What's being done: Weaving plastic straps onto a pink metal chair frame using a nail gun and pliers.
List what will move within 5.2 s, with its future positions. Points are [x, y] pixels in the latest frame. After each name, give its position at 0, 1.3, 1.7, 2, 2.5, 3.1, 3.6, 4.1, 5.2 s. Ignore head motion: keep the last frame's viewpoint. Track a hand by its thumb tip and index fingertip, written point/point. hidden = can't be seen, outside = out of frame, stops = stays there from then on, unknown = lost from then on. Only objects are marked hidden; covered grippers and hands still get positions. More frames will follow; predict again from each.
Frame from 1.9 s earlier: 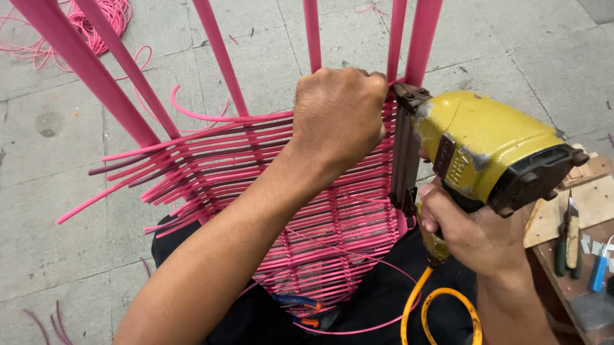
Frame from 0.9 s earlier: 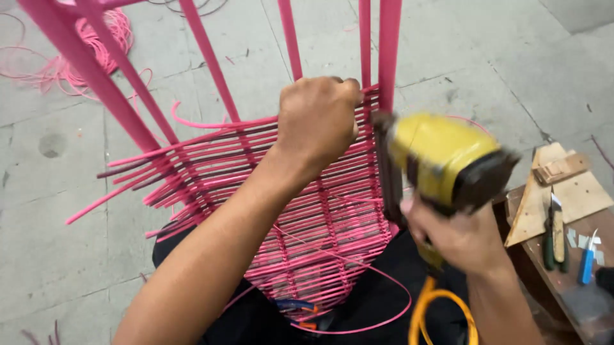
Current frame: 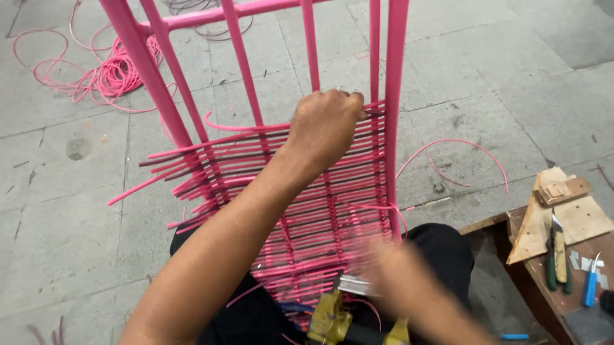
yellow pneumatic nail gun: [345, 316] [345, 316] [345, 316] [345, 316] [333, 306] [349, 309] [344, 303] [344, 303] [343, 292]
short purple strap piece: hidden [317, 124] [314, 120] [317, 118] [324, 117] [323, 116] [319, 118] [317, 115] [320, 112]
left hand: [352, 109]/[349, 110] [306, 123]/[308, 115] [308, 120]/[304, 119] [312, 116]/[305, 119] [317, 112]/[306, 122] [314, 113]/[306, 118] [310, 115]/[301, 122] [310, 112]/[300, 120] [312, 110]/[302, 120]
right hand: [373, 264]/[370, 260] [321, 122]/[328, 115] [321, 113]/[324, 108] [322, 108]/[325, 105] [342, 294]/[340, 269] outside/[346, 284] [356, 108]/[378, 90] [354, 102]/[373, 92] [347, 325]/[346, 267]

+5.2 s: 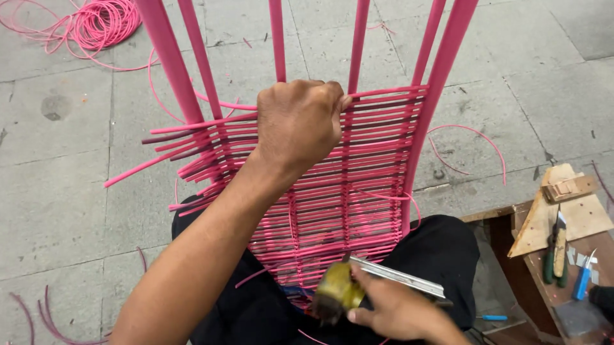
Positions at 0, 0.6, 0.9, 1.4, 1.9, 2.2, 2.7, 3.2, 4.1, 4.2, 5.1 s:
yellow pneumatic nail gun: [355, 290] [405, 169] [405, 170] [405, 169] [402, 166] [405, 168] [403, 160] [341, 264] [365, 303] stops
short purple strap piece: [359, 100] hidden hidden hidden hidden hidden hidden hidden [346, 105] [343, 106] [398, 162]
left hand: [351, 97]/[335, 106] [340, 97]/[333, 105] [340, 101]/[333, 105] [333, 99]/[332, 103] [338, 99]/[331, 102] [329, 100]/[333, 101] [337, 92]/[330, 99] [339, 99]/[331, 95] [334, 109]/[325, 102] [336, 109]/[322, 107] [258, 302]/[274, 291]
right hand: [354, 321]/[355, 262] [363, 195]/[371, 201] [362, 194]/[373, 181] [365, 200]/[371, 188] [359, 195]/[379, 152] [362, 195]/[378, 155] [362, 189]/[368, 166] [354, 290]/[352, 222] [354, 105]/[355, 92] [355, 99]/[358, 95] [379, 161]/[380, 156]

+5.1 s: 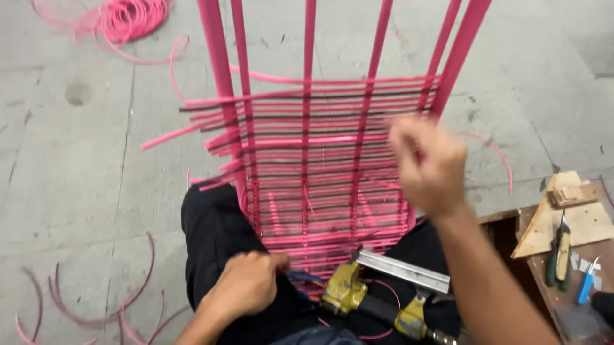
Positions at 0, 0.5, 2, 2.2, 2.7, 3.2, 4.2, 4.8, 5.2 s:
yellow pneumatic nail gun: [376, 295] [376, 295] [376, 295] [376, 295] [376, 295] [376, 295] [363, 285] [362, 279] [465, 184]
long purple plastic strap: hidden [143, 220] [329, 84] [326, 84] [321, 97] [324, 81] [300, 63] [303, 67] [305, 69]
short purple strap piece: [414, 141] [438, 170] hidden hidden hidden hidden hidden hidden hidden
left hand: [269, 273]/[284, 265] [165, 257]/[186, 226] [418, 83]/[421, 74] [416, 83]/[421, 80] [418, 90]/[415, 87] [416, 72]/[409, 73] [411, 73]/[396, 85] [418, 74]/[406, 83] [409, 79]/[408, 86]
right hand: [397, 135]/[397, 130] [455, 188]/[443, 184] [434, 95]/[426, 85] [425, 93]/[419, 87] [427, 95]/[419, 86] [454, 88]/[448, 79] [340, 305]/[333, 285] [353, 309]/[352, 262] [427, 216]/[433, 194]

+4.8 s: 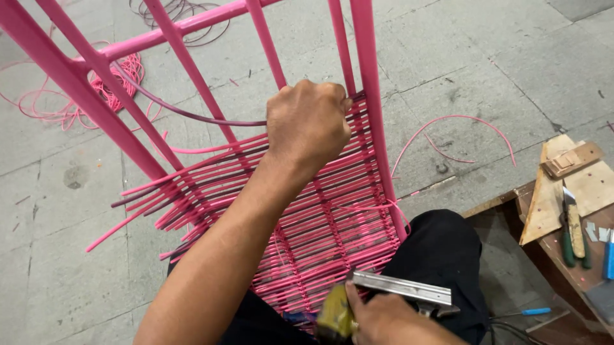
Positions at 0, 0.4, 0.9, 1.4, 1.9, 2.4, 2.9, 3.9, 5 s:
yellow pneumatic nail gun: [365, 302] [412, 198] [415, 146] [408, 146] [404, 148] [383, 214] [369, 280] [322, 318] [323, 181]
long purple plastic strap: [235, 124] [238, 125] [235, 125] [237, 123] [237, 122] [244, 126] [246, 134] [247, 137] [250, 132]
left hand: [347, 101]/[341, 110] [340, 108]/[342, 113] [334, 107]/[334, 117] [335, 106]/[335, 115] [341, 103]/[338, 107] [346, 106]/[340, 111] [310, 122]/[305, 124] [288, 122]/[287, 120] [285, 124]/[282, 116]
right hand: [362, 334]/[354, 284] [393, 238]/[395, 213] [393, 179]/[399, 192] [390, 179]/[394, 182] [385, 175]/[390, 177] [375, 234]/[377, 206] [373, 298]/[375, 246] [348, 340]/[335, 273] [328, 204]/[330, 205]

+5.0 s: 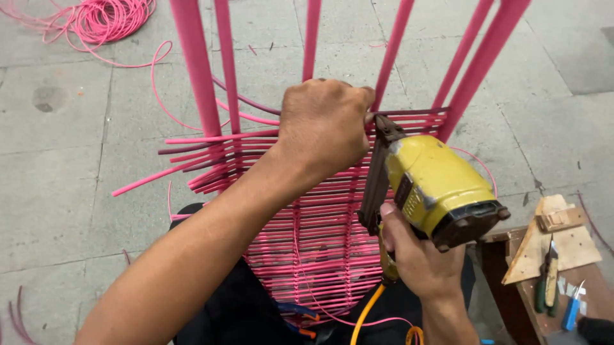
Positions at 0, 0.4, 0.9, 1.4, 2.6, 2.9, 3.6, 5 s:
yellow pneumatic nail gun: [432, 187] [429, 187] [426, 186] [397, 229] [362, 341] stops
long purple plastic strap: [321, 115] [320, 117] [321, 115] [325, 113] [332, 122] [331, 117] [340, 123] [339, 121]
short purple strap piece: hidden hidden hidden hidden [363, 133] [361, 130] [341, 142] [310, 134]
left hand: [363, 118]/[360, 109] [356, 115]/[359, 105] [354, 112]/[361, 103] [368, 117]/[358, 114] [349, 130]/[346, 128] [331, 123]/[339, 117] [283, 102]/[291, 99] [301, 132]/[297, 134]
right hand: [385, 209]/[389, 211] [382, 208]/[390, 208] [377, 209]/[384, 213] [373, 254]/[398, 204] [372, 125]/[378, 125] [371, 126]/[381, 120] [358, 148]/[357, 143] [316, 132]/[344, 127]

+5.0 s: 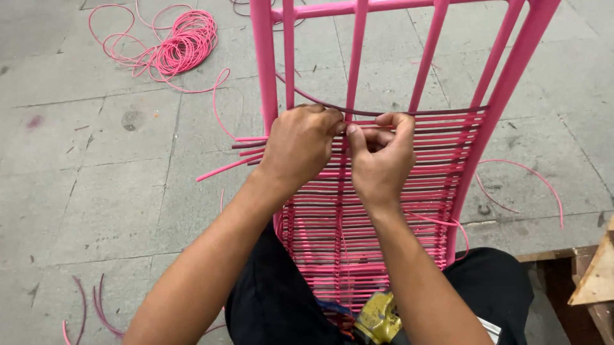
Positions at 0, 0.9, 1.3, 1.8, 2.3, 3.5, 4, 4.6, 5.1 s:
pink plastic strap: [365, 123] [365, 123] [365, 123] [350, 118] [349, 130] [337, 125] [339, 124] [342, 123] [344, 120]
long purple plastic strap: [374, 114] [369, 111] [359, 115] [364, 113] [353, 130] [357, 121] stops
short purple strap piece: [347, 127] [345, 127] [349, 136] [351, 126] [350, 148] [351, 152] [348, 155] [351, 153] [347, 135]
left hand: [339, 124]/[336, 127] [309, 125]/[331, 115] [339, 157]/[335, 129] [295, 90]/[306, 117] [316, 92]/[326, 124] [329, 178]/[333, 159] [317, 120]/[325, 135] [323, 118]/[325, 135] [335, 134]/[329, 120]
right hand: [353, 125]/[379, 120] [352, 120]/[359, 121] [357, 139]/[361, 133] [367, 131]/[363, 132] [367, 143]/[364, 142] [368, 154]/[369, 151] [366, 161]/[365, 155] [369, 158]/[368, 153] [359, 139]/[363, 133]

